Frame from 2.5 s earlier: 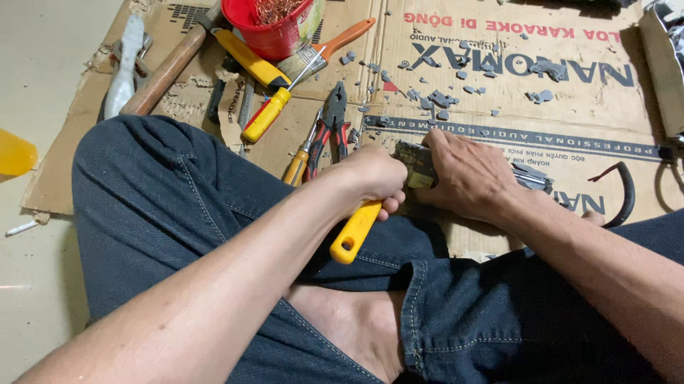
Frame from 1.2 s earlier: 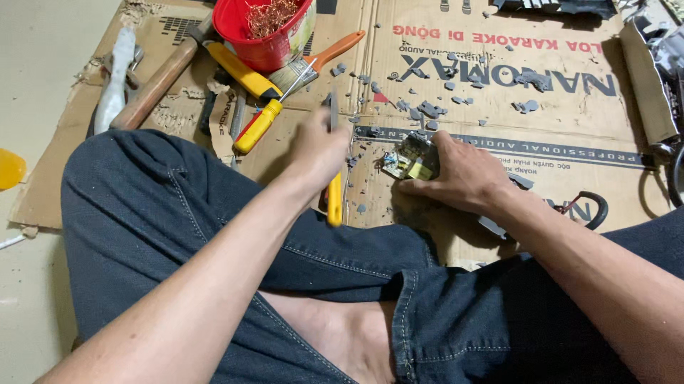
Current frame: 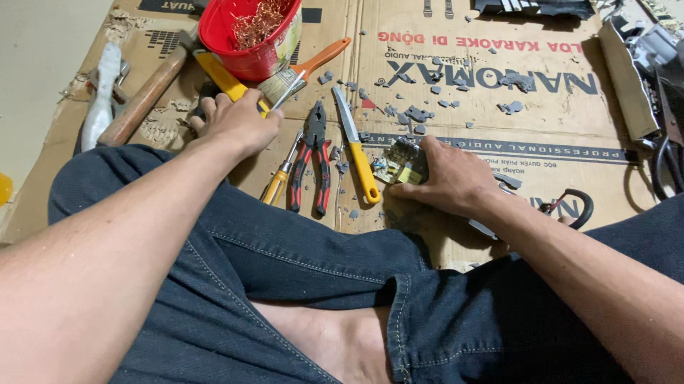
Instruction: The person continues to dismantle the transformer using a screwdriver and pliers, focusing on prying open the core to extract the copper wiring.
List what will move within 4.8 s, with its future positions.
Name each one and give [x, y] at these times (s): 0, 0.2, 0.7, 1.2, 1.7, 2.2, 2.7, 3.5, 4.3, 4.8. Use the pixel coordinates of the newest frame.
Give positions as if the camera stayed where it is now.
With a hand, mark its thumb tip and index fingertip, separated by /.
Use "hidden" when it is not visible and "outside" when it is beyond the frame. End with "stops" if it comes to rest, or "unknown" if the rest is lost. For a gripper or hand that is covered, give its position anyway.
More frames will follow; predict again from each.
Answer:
yellow utility knife with black end: [222, 77] [230, 87] [238, 98] [229, 104] [230, 97] [358, 202] [356, 224] [346, 254] [356, 254] [357, 258]
grey potted transformer module with black cable: [449, 177] [448, 177] [449, 179] [465, 190] [472, 186] [472, 189] [462, 193] [464, 202] [451, 205] [448, 204]
yellow and red screwdriver: [270, 110] [267, 140] [277, 155] stops
left hand: [276, 110]/[261, 95] [259, 114]/[237, 107] [253, 116]/[245, 118] [247, 101]/[235, 110] [255, 114]/[241, 102] [361, 193]/[364, 184] [364, 181]/[361, 193] [386, 194]/[368, 198] [385, 214]/[380, 214] [383, 208]/[389, 226]
right hand: [390, 192]/[422, 156] [392, 192]/[423, 155] [390, 170]/[423, 157] [414, 150]/[433, 149] [422, 148]/[436, 153] [417, 144]/[433, 154] [399, 164]/[410, 163] [394, 191]/[405, 180] [392, 195]/[402, 169] [393, 198]/[402, 162]

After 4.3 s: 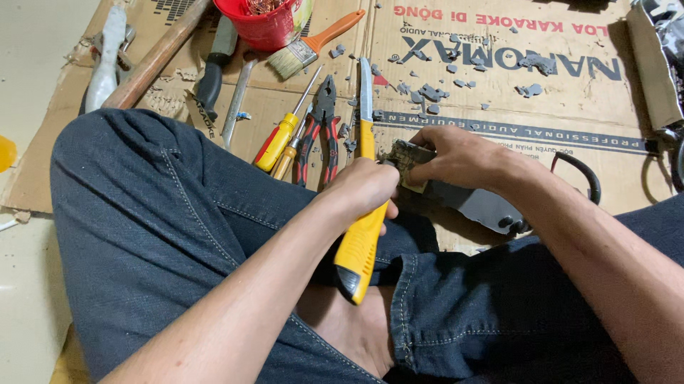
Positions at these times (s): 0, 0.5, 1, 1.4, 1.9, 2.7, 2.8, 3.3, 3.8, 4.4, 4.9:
yellow utility knife with black end: [364, 230] [368, 234] [365, 236] [367, 236] [371, 238] [366, 240] [366, 240] [363, 245] [364, 237] stops
left hand: [394, 194]/[387, 195] [392, 187]/[397, 206] [393, 187]/[394, 209] [391, 192]/[396, 211] [392, 185]/[400, 211] [401, 189]/[390, 195] [402, 188]/[392, 196] [397, 180]/[392, 188] [397, 178]/[401, 202] [393, 173]/[399, 191] [393, 171]/[399, 200]
right hand: [401, 176]/[412, 151] [402, 180]/[412, 143] [398, 174]/[407, 144] [400, 174]/[408, 143] [398, 173]/[407, 143] [397, 192]/[395, 161] [398, 191]/[397, 163] [399, 175]/[405, 147] [396, 174]/[405, 146] [400, 172]/[409, 141] [395, 178]/[402, 152]

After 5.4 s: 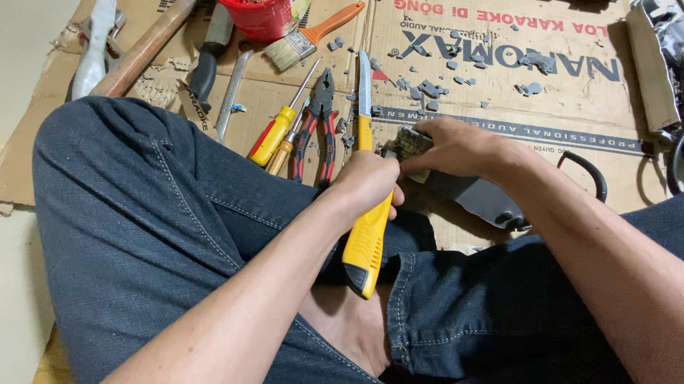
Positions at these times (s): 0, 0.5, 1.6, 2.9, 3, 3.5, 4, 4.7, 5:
yellow utility knife with black end: [370, 228] [390, 207] [358, 225] [378, 213] [385, 207] [377, 214] [306, 141] [269, 105] [235, 59]
grey potted transformer module with black cable: [460, 183] [459, 183] [460, 181] [463, 185] [463, 184] [460, 185] [455, 168] [457, 157] [461, 161]
red and black pliers: [318, 119] [318, 119] [318, 119] [318, 119] [318, 119] [318, 119] [318, 119] [318, 119] [320, 98]
left hand: [394, 173]/[405, 198] [397, 159]/[391, 161] [392, 166]/[396, 194] [407, 159]/[388, 163] [406, 161]/[397, 156] [407, 153]/[403, 167] [299, 95]/[281, 88] [343, 156]/[346, 138] [337, 144]/[329, 123]
right hand: [395, 171]/[408, 145] [403, 166]/[408, 139] [393, 173]/[405, 142] [399, 161]/[407, 138] [403, 166]/[407, 138] [407, 160]/[408, 135] [415, 187]/[434, 140] [436, 182]/[446, 131] [440, 187]/[439, 133]

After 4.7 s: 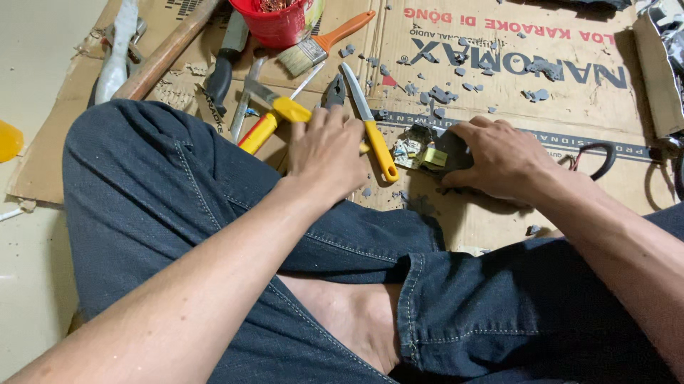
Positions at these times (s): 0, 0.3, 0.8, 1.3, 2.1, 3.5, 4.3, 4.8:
yellow utility knife with black end: [286, 107] [253, 62] stops
grey potted transformer module with black cable: [465, 160] [469, 164] [467, 157] [467, 156] [454, 155] stops
amber-handled screwdriver: hidden hidden hidden hidden [362, 113] [413, 148] [408, 149] hidden
red and black pliers: [335, 98] [336, 101] [333, 108] [320, 121] stops
left hand: [354, 158]/[356, 140] [348, 145]/[340, 126] [308, 104]/[305, 87] [265, 130]/[257, 117] [364, 139]/[349, 155] [410, 159]/[412, 150] [397, 154]/[400, 151] [392, 168]/[400, 171]
right hand: [444, 184]/[454, 135] [448, 189]/[447, 137] [446, 179]/[448, 129] [444, 182]/[449, 131] [427, 180]/[444, 136] [422, 179]/[434, 138] [413, 168]/[436, 135] [406, 173]/[434, 135]

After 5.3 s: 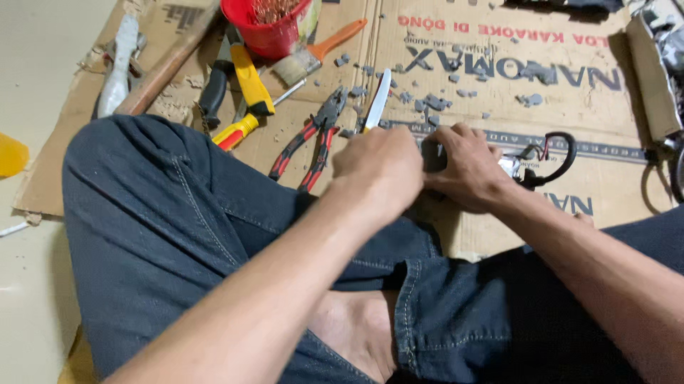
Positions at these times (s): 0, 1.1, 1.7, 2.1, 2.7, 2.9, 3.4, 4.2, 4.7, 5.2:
amber-handled screwdriver: hidden hidden hidden hidden [406, 156] [403, 155] [398, 154] [376, 140] [381, 142] [389, 144]
left hand: [406, 169]/[401, 176] [391, 174]/[401, 168] [387, 161]/[398, 168] [399, 180]/[400, 183] [401, 164]/[406, 158] [391, 171]/[400, 177] [387, 157]/[394, 152] [376, 145]/[382, 151] [384, 147]/[386, 155] [392, 154]/[394, 161]
right hand: [411, 185]/[430, 143] [413, 181]/[430, 144] [402, 182]/[430, 145] [410, 184]/[429, 144] [408, 176]/[431, 144] [405, 177]/[432, 144] [407, 177]/[434, 145] [413, 152]/[419, 138] [410, 157]/[418, 140] [409, 146]/[417, 140]

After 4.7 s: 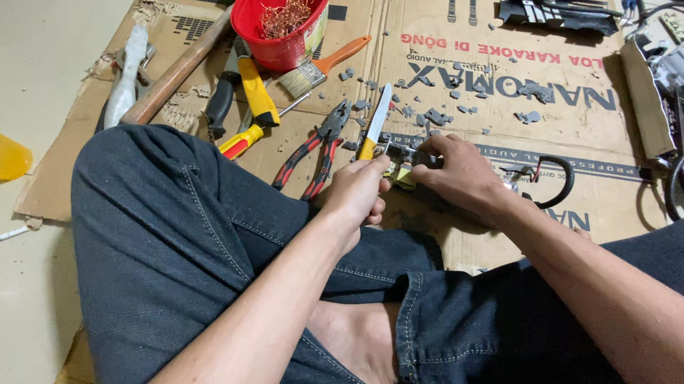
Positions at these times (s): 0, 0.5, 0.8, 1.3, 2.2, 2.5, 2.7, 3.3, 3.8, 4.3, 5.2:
amber-handled screwdriver: [383, 155] [390, 157] [399, 165] [400, 168] [397, 170] [397, 173] [396, 171] [405, 171] [412, 171] [388, 162] [398, 173]
left hand: [385, 159]/[387, 168] [393, 166]/[394, 173] [396, 179]/[400, 176] [396, 180]/[397, 173] [393, 180]/[397, 164] [391, 190]/[397, 180] [384, 189]/[392, 180] [392, 188]/[399, 181] [404, 184]/[406, 180] [376, 172]/[382, 164] [388, 180]/[395, 176]
right hand: [410, 170]/[417, 153] [409, 159]/[417, 154] [404, 161]/[415, 152] [412, 160]/[418, 152] [416, 188]/[432, 158] [412, 204]/[439, 160] [409, 198]/[437, 160] [410, 198]/[436, 161] [414, 196]/[438, 159] [411, 197]/[437, 163] [408, 196]/[438, 164]

